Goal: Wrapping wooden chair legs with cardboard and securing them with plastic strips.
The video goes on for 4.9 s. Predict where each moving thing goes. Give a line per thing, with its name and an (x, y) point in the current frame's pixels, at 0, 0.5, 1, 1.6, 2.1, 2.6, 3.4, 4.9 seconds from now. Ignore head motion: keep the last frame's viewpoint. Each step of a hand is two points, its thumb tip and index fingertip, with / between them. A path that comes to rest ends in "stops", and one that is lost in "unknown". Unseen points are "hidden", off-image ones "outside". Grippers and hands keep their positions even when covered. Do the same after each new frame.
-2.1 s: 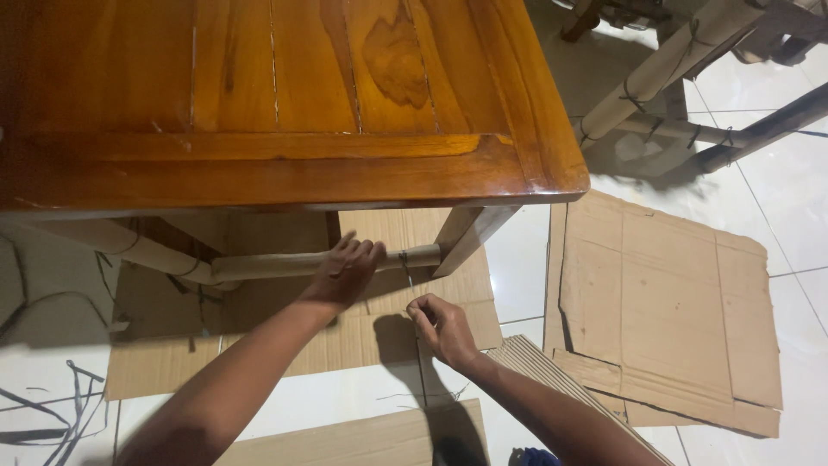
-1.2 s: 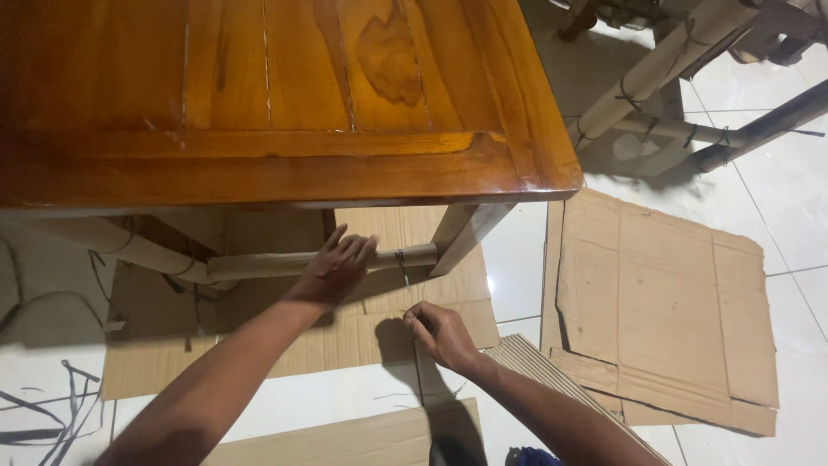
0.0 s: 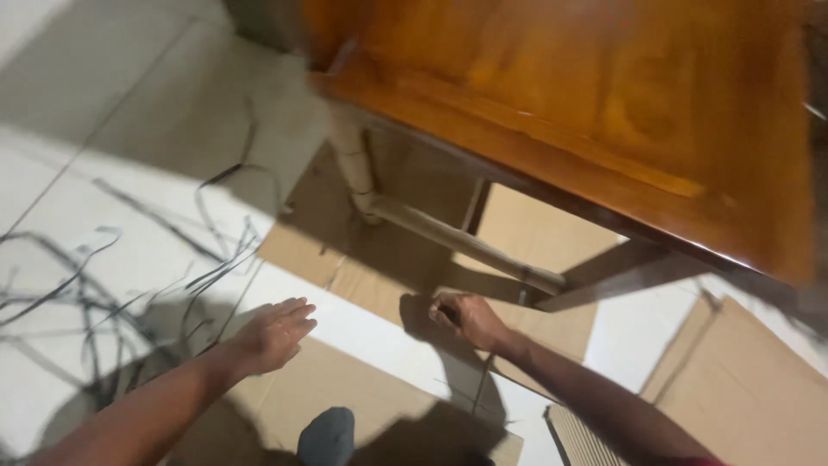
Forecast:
black plastic strip: hidden hidden (216, 344) (240, 348) (242, 352) (274, 356) (444, 333) (509, 245)
left hand: (295, 345)/(314, 321) (232, 386)/(240, 361) (199, 377)/(225, 348) (239, 458)/(248, 420) (236, 452)/(232, 430) (300, 360)/(300, 371) (444, 348)/(435, 352) (507, 250)/(507, 245)
right hand: (432, 315)/(432, 311) (355, 343)/(358, 337) (329, 374)/(311, 352) (302, 376)/(294, 356) (289, 391)/(292, 373) (295, 383)/(294, 372) (448, 325)/(447, 332) (489, 277)/(492, 270)

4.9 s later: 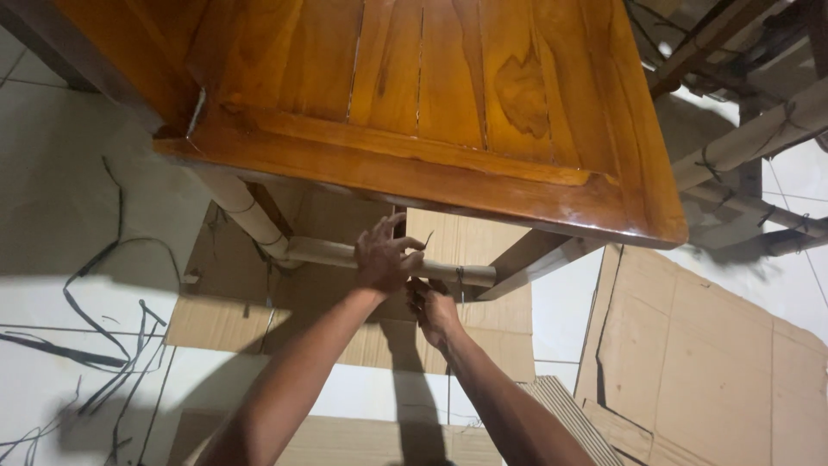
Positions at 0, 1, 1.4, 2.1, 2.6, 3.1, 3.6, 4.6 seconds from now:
black plastic strip: (423, 252) (417, 277) (417, 275) (423, 265) (419, 261) (418, 268) stops
left hand: (424, 255)/(423, 250) (422, 273)/(420, 269) (422, 273)/(422, 270) (422, 268)/(418, 269) (418, 268)/(416, 268) (417, 266)/(416, 269) (416, 280)/(415, 273) (416, 257)/(414, 254)

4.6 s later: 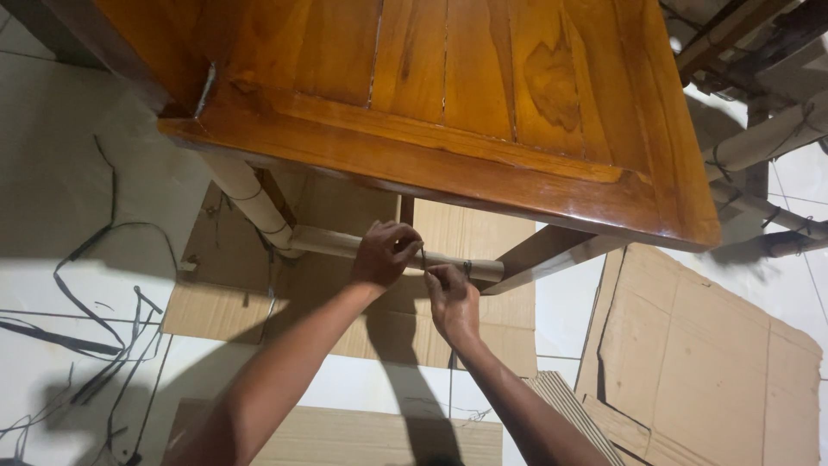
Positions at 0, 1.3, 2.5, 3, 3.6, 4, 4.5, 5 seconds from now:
right hand: (425, 275)/(425, 275) (433, 268)/(429, 266) (423, 257)/(424, 260) (422, 256)/(425, 263) (423, 255)/(431, 255) (424, 258)/(423, 259) (423, 265)/(426, 262) (423, 265)/(422, 261)

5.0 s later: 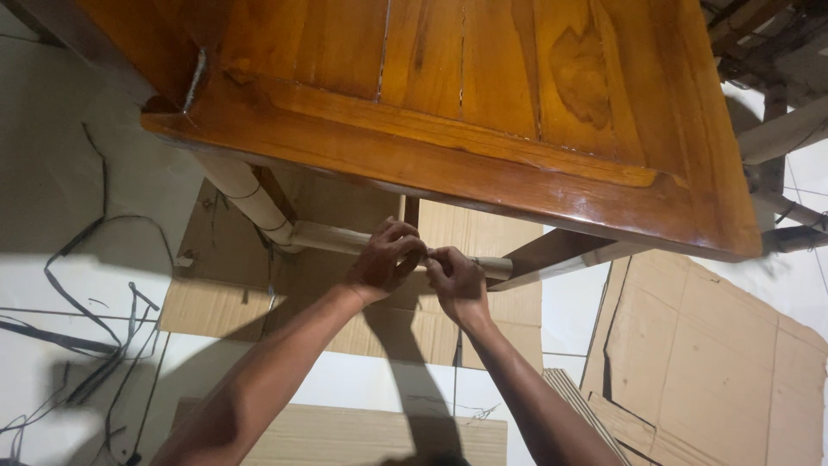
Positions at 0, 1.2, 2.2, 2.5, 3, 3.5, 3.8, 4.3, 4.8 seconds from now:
right hand: (426, 262)/(426, 258) (422, 262)/(420, 258) (420, 270)/(426, 273) (423, 276)/(427, 277) (427, 275)/(429, 278) (423, 276)/(426, 279) (422, 278)/(424, 279) (423, 280)/(423, 280) (402, 337)/(405, 336)

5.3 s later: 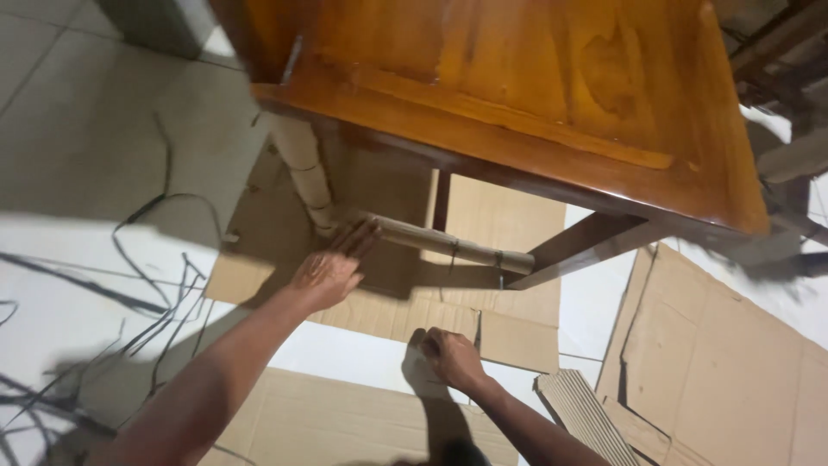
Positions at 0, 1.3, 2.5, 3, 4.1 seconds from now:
left hand: (355, 275)/(365, 230) outside outside outside outside
right hand: (428, 347)/(428, 350) (332, 428)/(324, 414) (268, 405)/(253, 379) (275, 423)/(241, 391) (272, 403)/(267, 398)

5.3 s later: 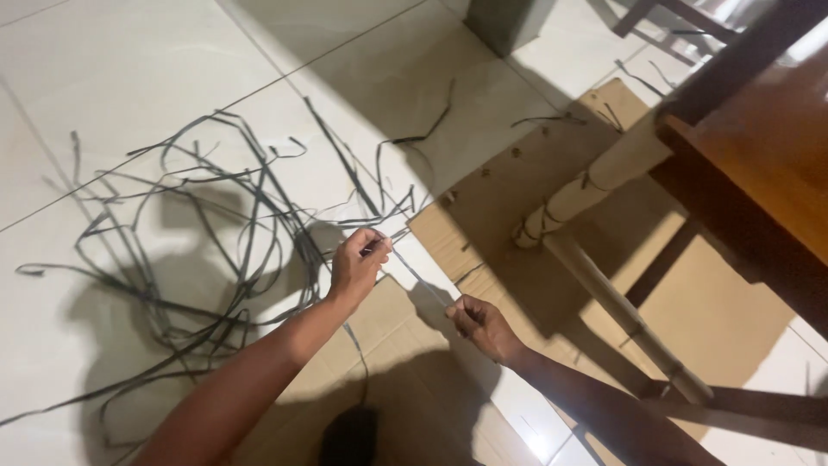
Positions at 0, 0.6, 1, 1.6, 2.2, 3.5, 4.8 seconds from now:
black plastic strip: (414, 273) (479, 302) (466, 305) (571, 286) (593, 284) (595, 243) (596, 253)
left hand: (390, 243)/(388, 245) (470, 259)/(469, 257) (477, 251)/(475, 252) (572, 285)/(572, 282) (564, 276)/(563, 273) (572, 262)/(583, 248) (591, 252)/(591, 253)
right hand: (453, 312)/(453, 325) (503, 393)/(508, 398) (519, 415)/(532, 420) (566, 297)/(582, 296) (575, 312)/(567, 320) (574, 281)/(564, 272) (608, 248)/(598, 251)

